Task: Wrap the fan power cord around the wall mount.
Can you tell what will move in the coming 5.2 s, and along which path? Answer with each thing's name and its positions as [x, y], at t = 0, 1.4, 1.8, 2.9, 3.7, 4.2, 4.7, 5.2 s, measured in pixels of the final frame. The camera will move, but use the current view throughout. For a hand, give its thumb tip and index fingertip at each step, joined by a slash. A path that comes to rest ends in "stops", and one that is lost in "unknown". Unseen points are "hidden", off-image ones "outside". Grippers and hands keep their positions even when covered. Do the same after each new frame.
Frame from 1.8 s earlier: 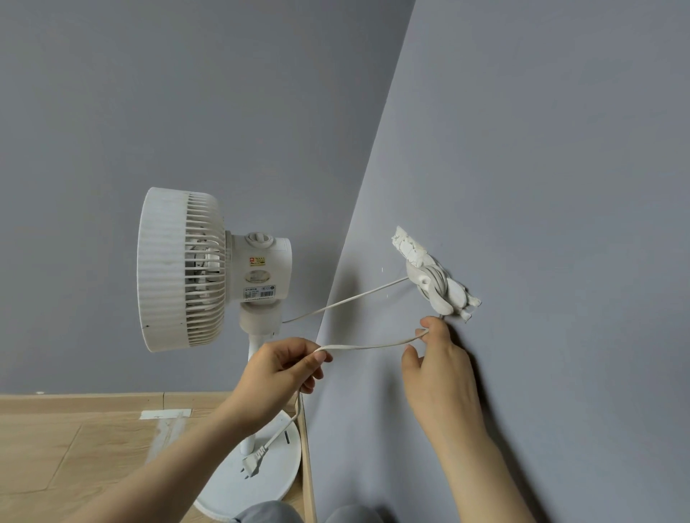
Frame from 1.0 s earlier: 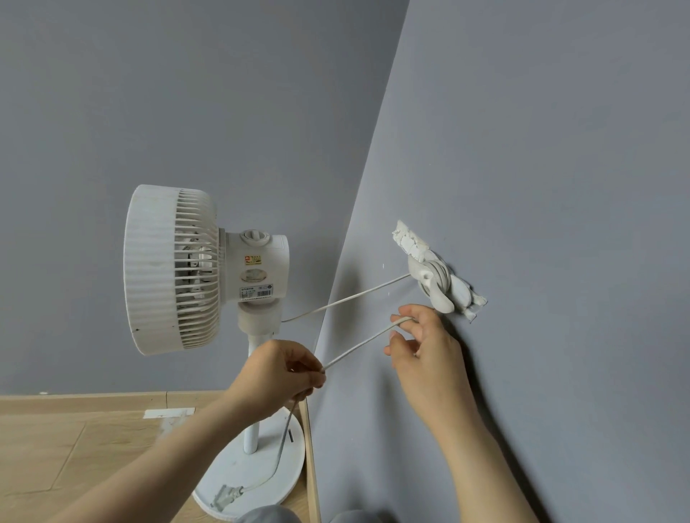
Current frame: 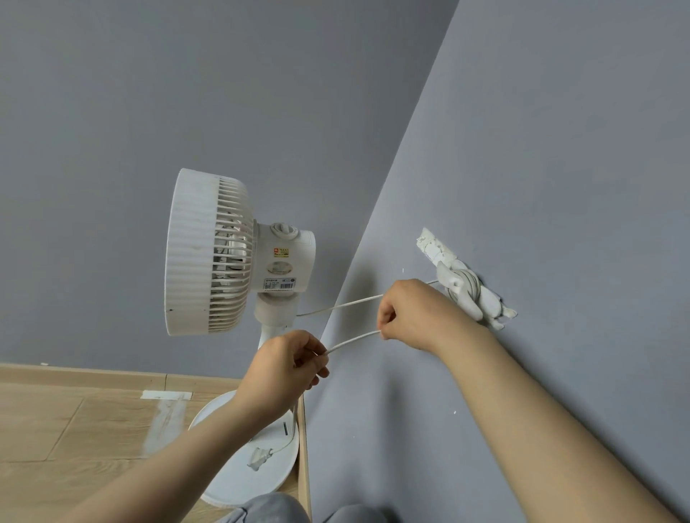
white fan power cord with plug: [361, 336] [391, 267] [394, 263] [412, 269] [424, 348] [418, 341] [412, 328] [390, 332]
left hand: [321, 356]/[323, 358] [335, 340]/[337, 345] [335, 334]/[337, 339] [349, 337]/[349, 343] [361, 356]/[359, 364] [354, 362]/[355, 370] [356, 378]/[361, 384] [341, 358]/[341, 367]
right hand: [390, 328]/[382, 335] [435, 245]/[431, 249] [455, 237]/[445, 242] [485, 280]/[468, 281] [480, 345]/[469, 314] [445, 346]/[452, 309] [425, 335]/[442, 297] [415, 323]/[405, 302]

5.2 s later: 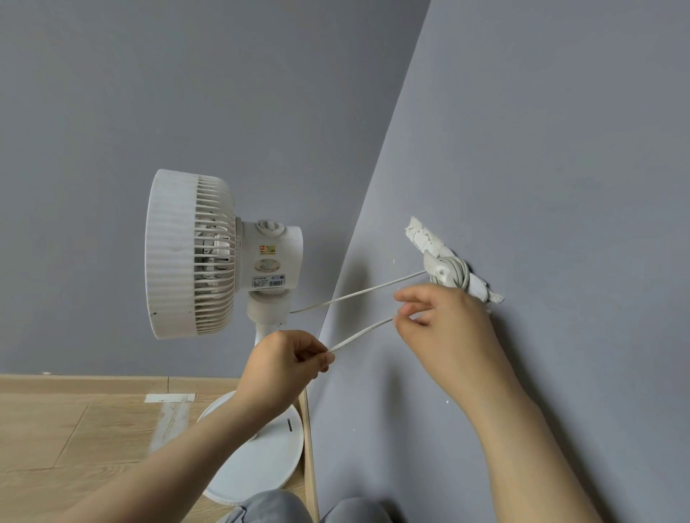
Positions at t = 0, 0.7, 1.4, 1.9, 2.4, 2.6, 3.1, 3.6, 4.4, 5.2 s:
white fan power cord with plug: [377, 325] [365, 315] [382, 280] [391, 256] [402, 238] [406, 234] [416, 249] [432, 300] [456, 330] [461, 329]
left hand: [330, 354]/[330, 362] [327, 348]/[330, 358] [332, 347]/[335, 359] [337, 327]/[339, 324] [353, 291]/[354, 291] [354, 286]/[358, 285] [360, 299]/[367, 298] [379, 322]/[387, 315] [423, 350]/[435, 341] [429, 347]/[438, 335]
right hand: [401, 315]/[391, 294] [387, 317]/[384, 310] [402, 278]/[396, 276] [411, 259]/[409, 261] [425, 231]/[423, 236] [438, 229]/[427, 234] [452, 247]/[442, 247] [470, 282]/[441, 276] [470, 310]/[455, 287] [474, 316]/[458, 319]

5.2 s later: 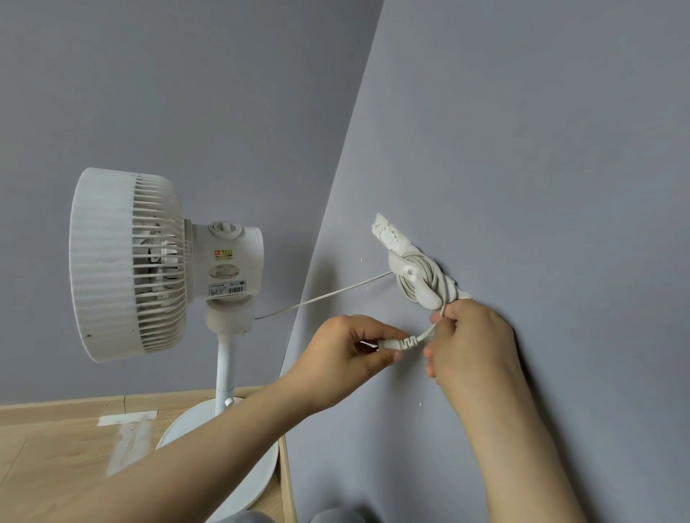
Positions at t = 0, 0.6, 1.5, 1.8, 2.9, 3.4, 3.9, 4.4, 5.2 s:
white fan power cord with plug: [429, 330] [406, 295] [401, 288] [403, 287] [403, 285] [404, 287] [406, 287] [405, 281] [414, 265]
left hand: [398, 350]/[407, 337] [367, 323]/[364, 300] [367, 268]/[368, 255] [375, 261]/[376, 247] [377, 253]/[382, 240] [382, 252]/[391, 240] [390, 253]/[394, 248] [390, 255]/[401, 240] [401, 247]/[408, 246]
right hand: [441, 316]/[426, 320] [433, 308]/[429, 321] [395, 254]/[386, 251] [395, 257]/[383, 254] [402, 256]/[398, 253] [407, 257]/[395, 261] [408, 261]/[408, 252] [440, 267]/[421, 263] [425, 279]/[420, 276]

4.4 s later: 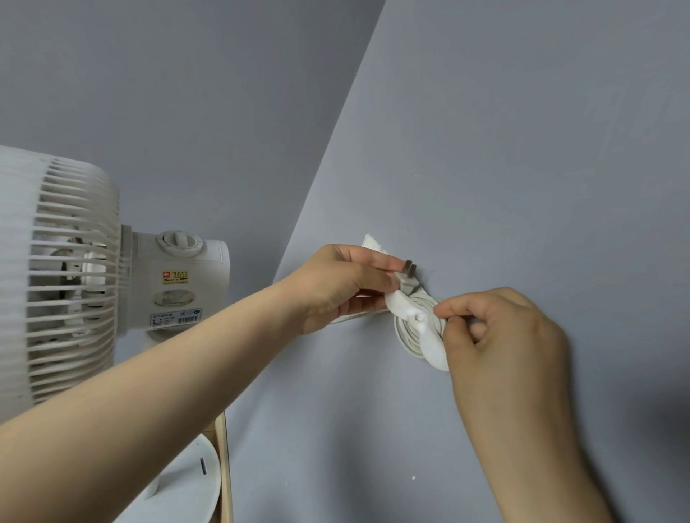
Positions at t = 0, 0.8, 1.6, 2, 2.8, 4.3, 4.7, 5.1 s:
white fan power cord with plug: [410, 328] [427, 312] [433, 315] [436, 313] [433, 309] [425, 319] [431, 310] [437, 314]
left hand: [391, 291]/[403, 273] [407, 284]/[415, 283] [400, 287]/[413, 288] [403, 282]/[418, 282] [409, 279]/[417, 260] [408, 288]/[420, 284] stops
right hand: [459, 317]/[435, 310] [445, 336]/[436, 329] [442, 334]/[440, 334] [436, 329]/[432, 322] [456, 277]/[447, 259] [438, 300]/[445, 300] [459, 325]/[455, 305] [477, 310]/[468, 356]

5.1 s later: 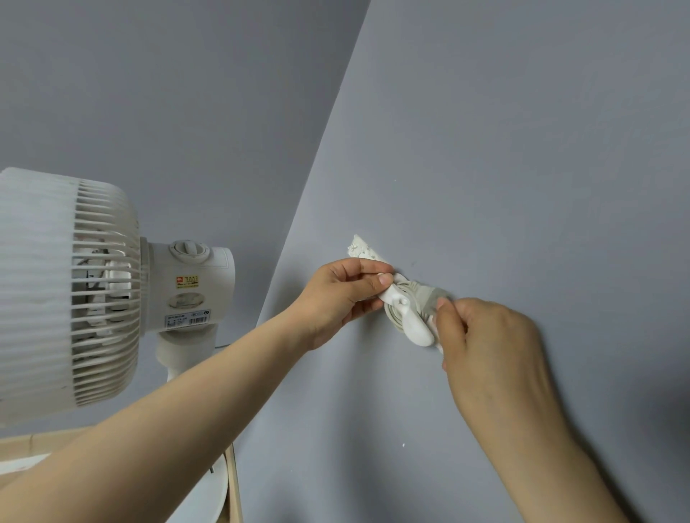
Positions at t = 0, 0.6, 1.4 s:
white fan power cord with plug: [412, 299] [412, 301] [425, 303]
left hand: [389, 279]/[397, 272] [389, 282]/[402, 278] [350, 282]/[359, 279]
right hand: [443, 293]/[439, 333] [439, 294]/[450, 334] [447, 304]/[446, 305]

